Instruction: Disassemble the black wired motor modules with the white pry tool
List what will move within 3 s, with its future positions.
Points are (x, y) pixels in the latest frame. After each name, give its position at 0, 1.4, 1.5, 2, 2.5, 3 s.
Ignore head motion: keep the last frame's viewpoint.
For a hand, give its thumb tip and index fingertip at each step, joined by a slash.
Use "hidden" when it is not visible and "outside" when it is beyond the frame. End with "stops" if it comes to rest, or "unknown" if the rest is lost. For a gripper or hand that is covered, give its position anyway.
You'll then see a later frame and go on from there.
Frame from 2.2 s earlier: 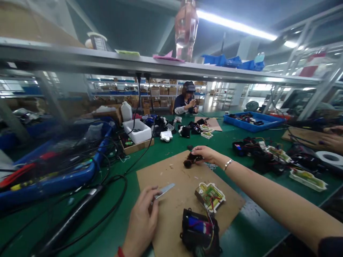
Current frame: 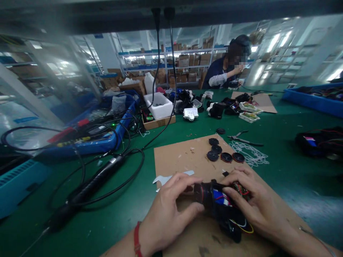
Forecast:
left hand: (200, 205)/(204, 183) (198, 203)/(206, 191) (193, 204)/(208, 197) (194, 206)/(203, 186) (205, 209)/(200, 191) (205, 206)/(203, 193)

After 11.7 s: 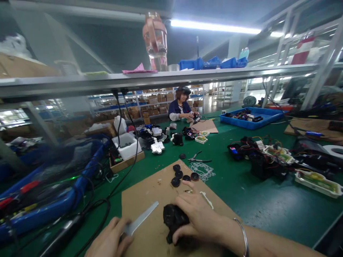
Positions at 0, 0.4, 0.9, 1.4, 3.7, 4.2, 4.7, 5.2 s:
black wired motor module with circuit board: (175, 220) (180, 216) (181, 220) (180, 222) (169, 206) (169, 206) (169, 206) (171, 216)
flat silver-white wrench (pry tool): (138, 221) (127, 232) (135, 248) (150, 245) (133, 223) stops
left hand: (125, 234)/(129, 226) (129, 233)/(129, 243) (131, 254)/(135, 254) outside unknown
right hand: (170, 246)/(175, 211) (172, 234)/(171, 206) (171, 243)/(169, 212) (175, 246)/(172, 218) unknown

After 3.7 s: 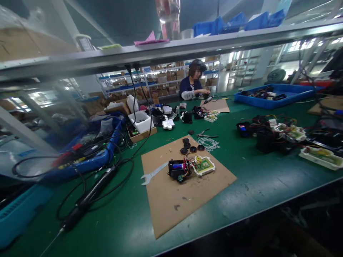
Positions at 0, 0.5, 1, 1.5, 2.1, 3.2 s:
black wired motor module with circuit board: (178, 169) (178, 169) (178, 169) (180, 175) (178, 163) (178, 180)

